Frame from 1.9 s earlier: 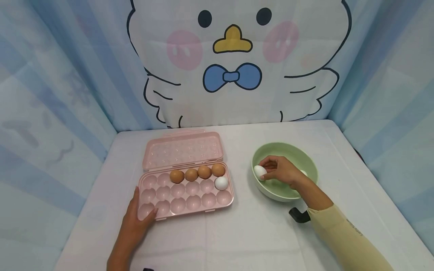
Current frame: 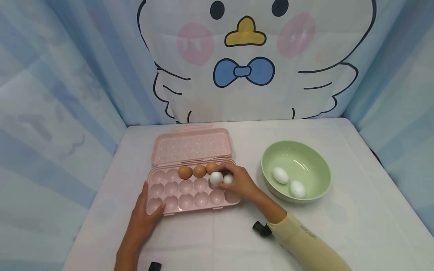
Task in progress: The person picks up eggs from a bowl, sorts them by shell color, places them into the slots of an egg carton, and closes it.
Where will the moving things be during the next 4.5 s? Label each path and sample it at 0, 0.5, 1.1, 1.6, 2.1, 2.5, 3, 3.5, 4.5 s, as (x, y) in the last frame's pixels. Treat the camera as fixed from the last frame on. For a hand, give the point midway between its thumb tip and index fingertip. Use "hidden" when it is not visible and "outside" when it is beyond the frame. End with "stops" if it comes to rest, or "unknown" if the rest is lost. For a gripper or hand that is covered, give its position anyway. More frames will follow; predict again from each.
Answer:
white egg: (280, 175) (280, 175) (280, 175) (280, 175) (280, 175) (280, 175) (282, 178) (275, 175) (274, 168)
right hand: (216, 179) (216, 182) (216, 180) (230, 174) (283, 167) (287, 167) (279, 172) (272, 175) (269, 168)

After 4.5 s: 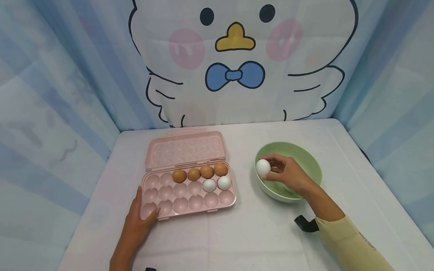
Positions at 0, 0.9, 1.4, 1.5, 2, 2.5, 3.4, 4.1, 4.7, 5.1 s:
white egg: (263, 168) (212, 172) (196, 183) (195, 184) (194, 188) stops
white egg: (292, 188) (292, 188) (292, 188) (292, 188) (292, 188) (292, 188) (292, 188) (292, 188) (284, 188) (276, 188)
right hand: (261, 169) (211, 174) (194, 185) (194, 186) (195, 190) (194, 189) (194, 185) (274, 174) (281, 186) (274, 189)

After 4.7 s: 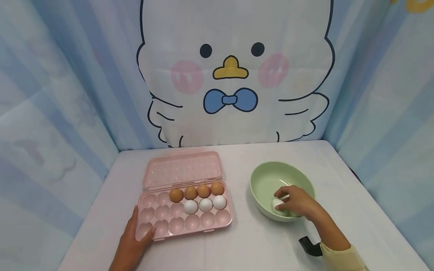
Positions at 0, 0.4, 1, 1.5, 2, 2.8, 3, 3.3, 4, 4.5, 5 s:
white egg: (279, 204) (270, 205) (261, 195) (241, 183) (191, 193) (177, 208) stops
right hand: (276, 203) (269, 205) (260, 195) (241, 179) (192, 192) (176, 208) (176, 207) (176, 206) (204, 159) (213, 160) (216, 162)

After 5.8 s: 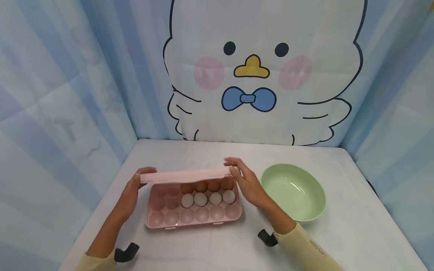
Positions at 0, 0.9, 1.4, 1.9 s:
pink egg carton lid: (188, 176) (193, 199) stops
left hand: (152, 171) (181, 215) unknown
right hand: (229, 164) (211, 211) stops

